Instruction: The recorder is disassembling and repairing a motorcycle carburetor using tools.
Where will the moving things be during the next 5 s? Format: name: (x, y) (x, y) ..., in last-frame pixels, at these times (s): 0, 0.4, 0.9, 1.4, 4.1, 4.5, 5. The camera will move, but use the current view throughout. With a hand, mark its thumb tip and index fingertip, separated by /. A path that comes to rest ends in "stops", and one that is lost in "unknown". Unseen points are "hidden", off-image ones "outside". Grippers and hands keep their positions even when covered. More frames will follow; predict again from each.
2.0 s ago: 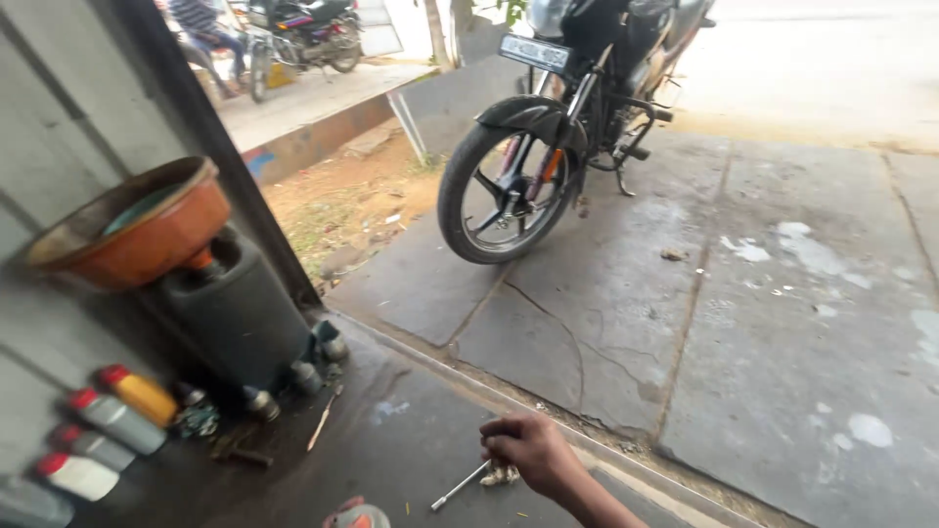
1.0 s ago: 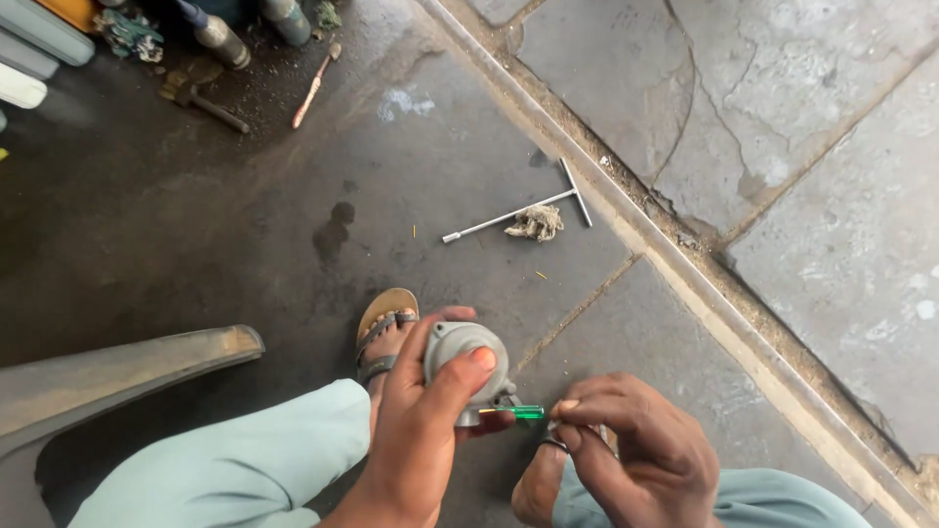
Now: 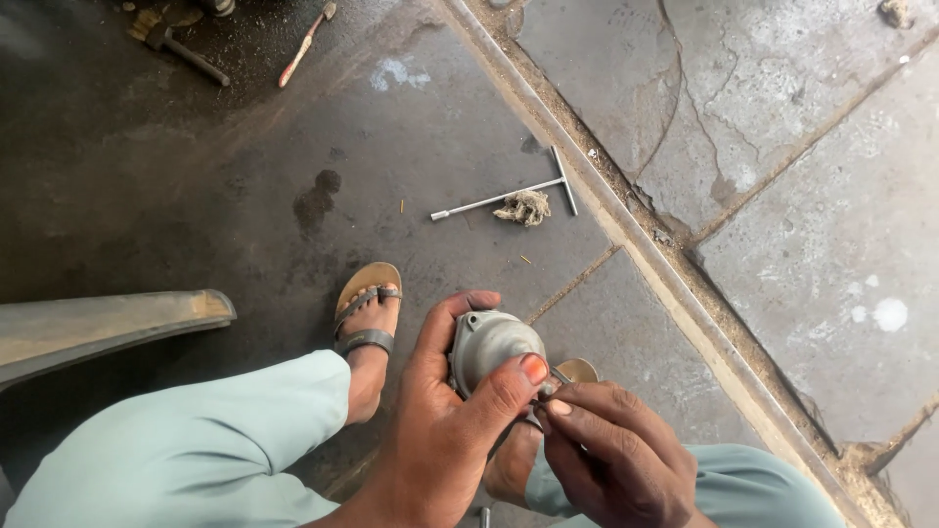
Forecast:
grey metal carburetor: (496, 356) (496, 357) (492, 355) (495, 354) hidden hidden (471, 340)
green-handled screwdriver with yellow shaft: hidden hidden hidden hidden outside hidden (934, 459)
small metal screw: (546, 392) (549, 390) (542, 389) (543, 391) hidden hidden (501, 357)
right hand: (538, 425)/(557, 406) (538, 423)/(552, 403) (532, 427)/(543, 403) (556, 413)/(561, 392) (821, 470)/(928, 401) unknown

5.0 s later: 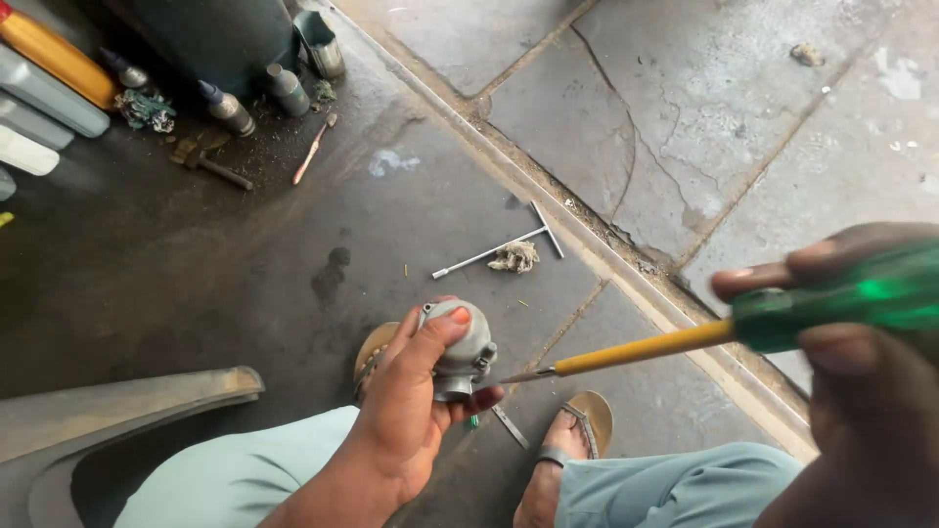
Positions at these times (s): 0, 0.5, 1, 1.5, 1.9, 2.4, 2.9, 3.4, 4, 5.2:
grey metal carburetor: (458, 348) (460, 346) (461, 341) (465, 346) (468, 350) (474, 354) (479, 360) (480, 362) (484, 364) (487, 368)
green-handled screwdriver with yellow shaft: (741, 329) (675, 312) (653, 328) (641, 322) (655, 333) (666, 363) (675, 359) (675, 367) (695, 379) hidden
left hand: (450, 316)/(463, 313) (459, 307)/(466, 311) (476, 319)/(465, 303) (479, 327)/(468, 310) (484, 329)/(474, 314) (488, 337)/(481, 320) (492, 343)/(484, 321) (496, 348)/(491, 327) (502, 352)/(495, 330) (505, 353)/(497, 333)
right hand: (840, 310)/(823, 259) (723, 288)/(741, 262) (700, 314)/(716, 288) (679, 329)/(702, 284) (764, 348)/(793, 235) (766, 364)/(779, 278) (766, 334)/(761, 301) (767, 384)/(722, 300) (766, 343)/(755, 294) unknown

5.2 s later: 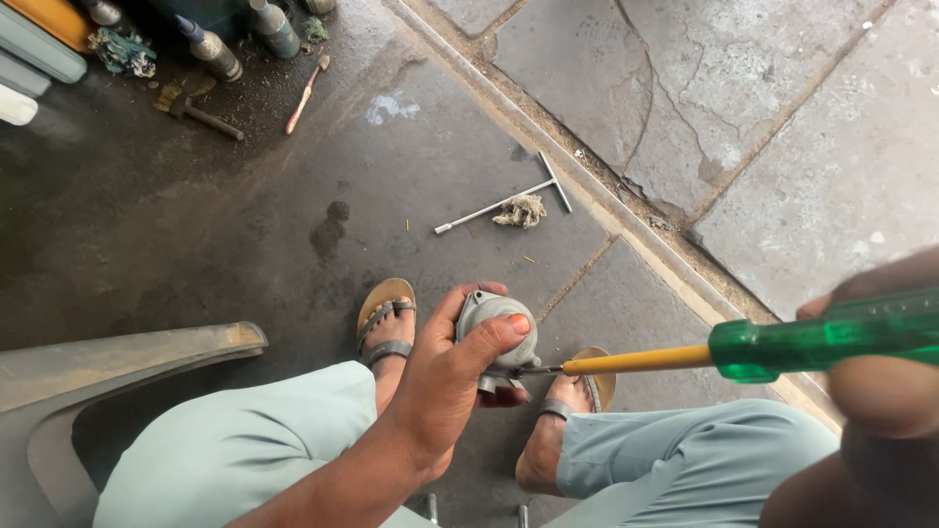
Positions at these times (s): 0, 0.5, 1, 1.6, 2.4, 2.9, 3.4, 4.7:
grey metal carburetor: (496, 336) (495, 333) (498, 335) (497, 337) (500, 342) (524, 354) (524, 346) (520, 318)
green-handled screwdriver with yellow shaft: hidden hidden hidden (711, 342) (685, 347) (660, 415) hidden (582, 288)
left hand: (516, 321)/(507, 298) (517, 322)/(506, 297) (520, 323)/(510, 301) (517, 321)/(508, 301) (522, 328)/(513, 311) (566, 369)/(547, 319) (577, 391)/(543, 301) (581, 354)/(538, 276)

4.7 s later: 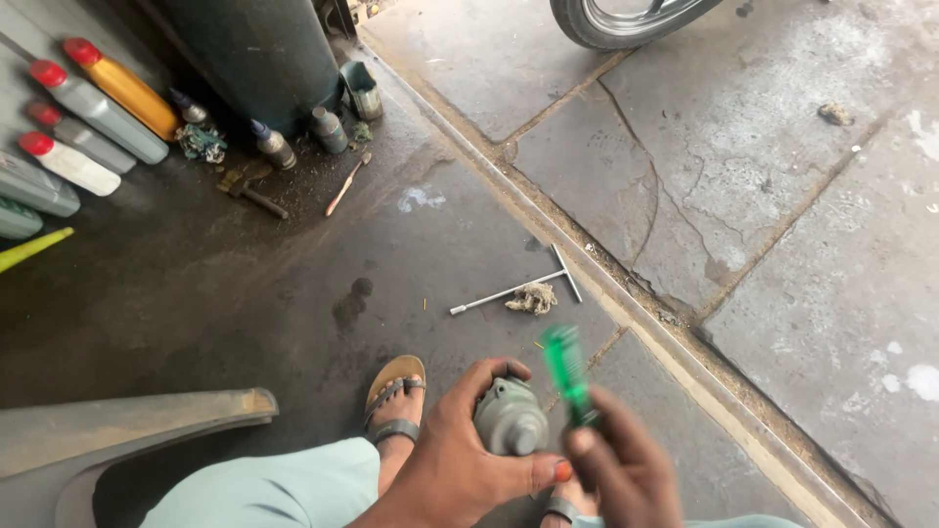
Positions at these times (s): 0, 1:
green-handled screwdriver with yellow shaft: (575, 393) (784, 526)
left hand: (563, 464)/(532, 379) (563, 439)/(529, 393)
right hand: (593, 438)/(608, 390) (807, 474)/(732, 491)

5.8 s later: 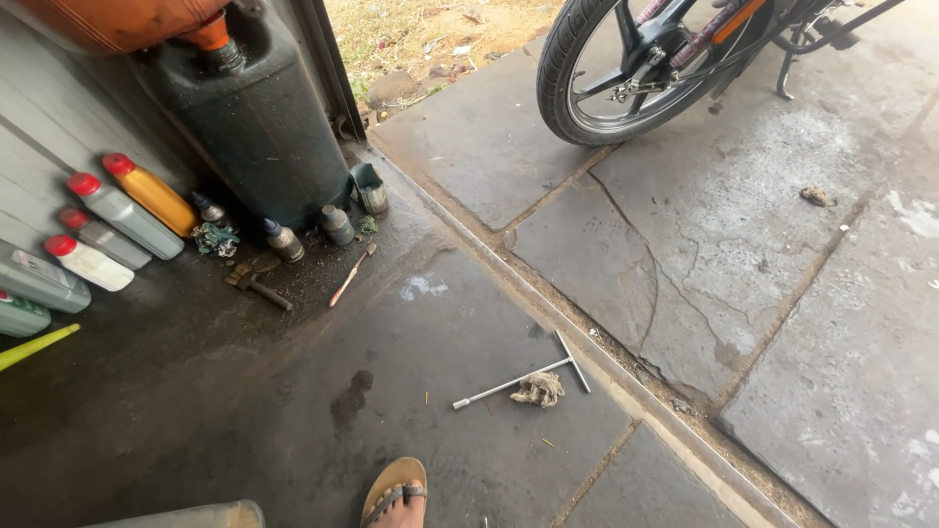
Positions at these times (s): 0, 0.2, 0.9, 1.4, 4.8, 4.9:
green-handled screwdriver with yellow shaft: hidden hidden hidden outside (583, 452) (583, 452)

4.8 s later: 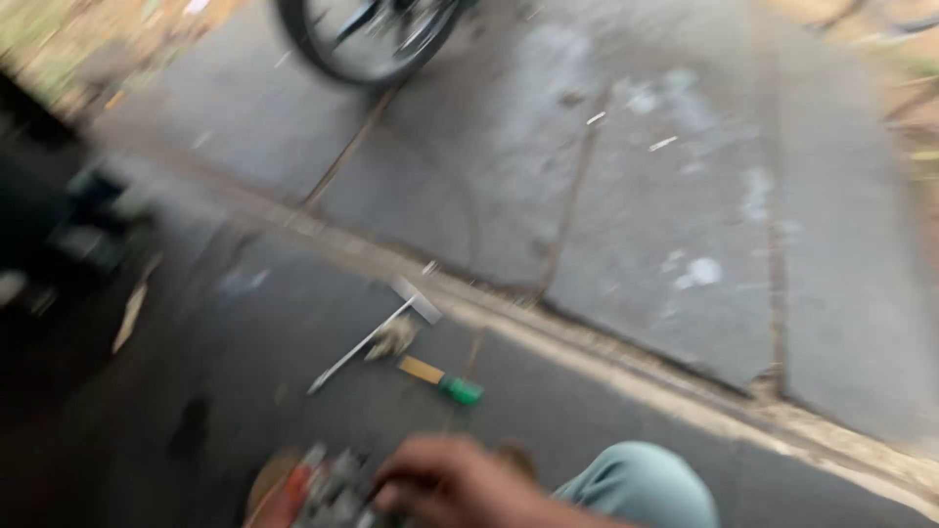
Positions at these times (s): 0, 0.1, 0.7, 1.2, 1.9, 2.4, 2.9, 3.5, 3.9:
grey metal carburetor: hidden (352, 475) (348, 510) (336, 505) (330, 494) stops
right hand: (426, 424)/(416, 413) (416, 449)/(404, 443) (414, 444)/(421, 451) (390, 490)/outside (398, 481)/(410, 509) (397, 496)/(404, 515) (399, 495)/(413, 513) (398, 494)/(417, 516) (404, 485)/(417, 515)

